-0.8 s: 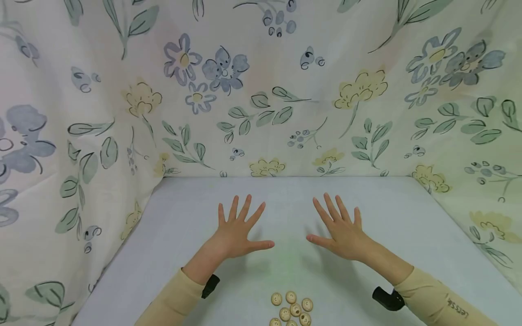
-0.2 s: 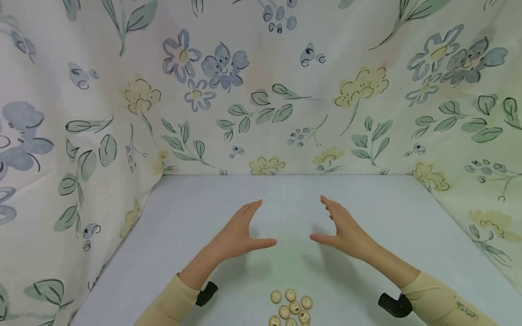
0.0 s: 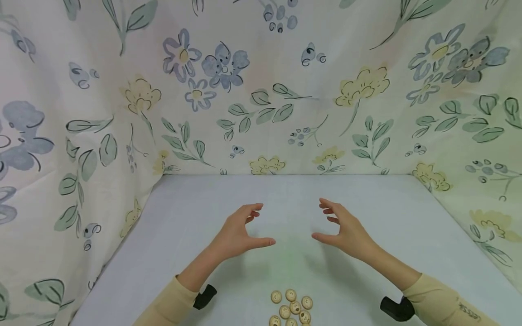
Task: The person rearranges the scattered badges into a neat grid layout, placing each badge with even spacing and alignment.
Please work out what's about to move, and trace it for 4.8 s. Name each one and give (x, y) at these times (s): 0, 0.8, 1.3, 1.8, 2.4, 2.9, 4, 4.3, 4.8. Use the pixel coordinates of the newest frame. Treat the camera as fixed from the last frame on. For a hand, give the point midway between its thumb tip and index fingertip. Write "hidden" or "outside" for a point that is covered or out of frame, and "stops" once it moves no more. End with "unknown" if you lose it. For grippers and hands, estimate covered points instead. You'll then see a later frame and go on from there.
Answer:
left hand: (268, 224) (272, 251) (274, 271) (276, 290) (276, 296) (278, 300) stops
right hand: (317, 219) (316, 241) (312, 262) (309, 284) (306, 296) stops

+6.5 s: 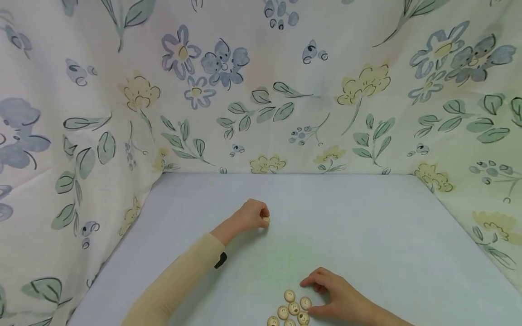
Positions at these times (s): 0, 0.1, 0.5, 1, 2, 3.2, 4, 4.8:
round wooden badge: (266, 220) (267, 217) (267, 211) (267, 208) (267, 208) (267, 207) hidden (267, 208)
left hand: (266, 222) (266, 218) (267, 211) (266, 209) (268, 209) (268, 209) (276, 219) (279, 289)

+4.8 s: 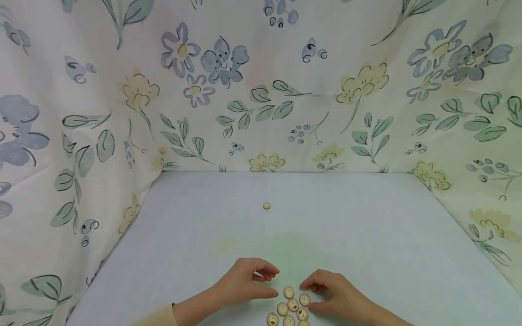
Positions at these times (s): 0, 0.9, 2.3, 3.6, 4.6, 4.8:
round wooden badge with dark mark: (272, 319) (272, 319) (273, 320) (285, 238) (288, 207) (288, 205)
left hand: (278, 286) (282, 325) (281, 325) (289, 241) (289, 209) (289, 208)

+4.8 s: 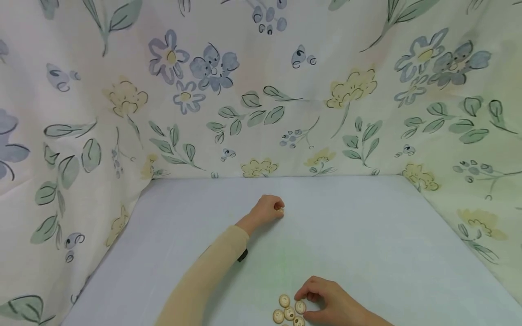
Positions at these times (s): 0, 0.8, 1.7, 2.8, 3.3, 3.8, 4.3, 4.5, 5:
left hand: (283, 213) (282, 210) (272, 201) (278, 247) (283, 294) (284, 318) outside stops

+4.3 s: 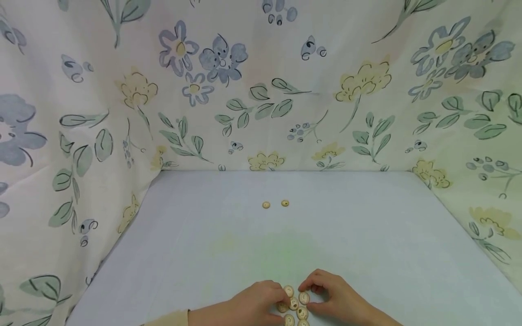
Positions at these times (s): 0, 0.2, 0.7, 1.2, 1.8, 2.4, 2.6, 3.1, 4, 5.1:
round wooden badge: (282, 307) (282, 307) (282, 308) (282, 306) (281, 304) (285, 278) (291, 255) (300, 218) hidden (304, 202)
left hand: (286, 317) (286, 319) (287, 319) (286, 314) (286, 311) (288, 281) (292, 258) (302, 221) (304, 204) (305, 204)

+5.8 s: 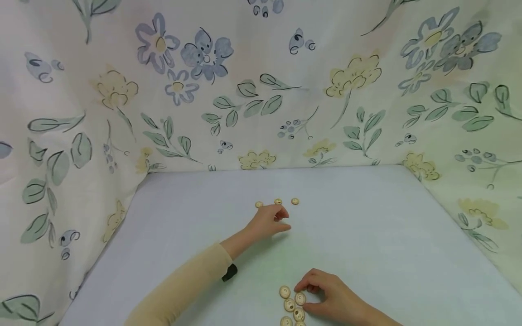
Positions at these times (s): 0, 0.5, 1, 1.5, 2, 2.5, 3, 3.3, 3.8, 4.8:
round wooden badge: (285, 292) (285, 292) (285, 292) (285, 292) (285, 292) (284, 293) (284, 293) (284, 293) (283, 293) (262, 239)
left hand: (289, 224) (283, 278) (283, 307) (284, 302) (284, 297) (286, 300) (286, 298) (285, 298) (285, 298) (262, 241)

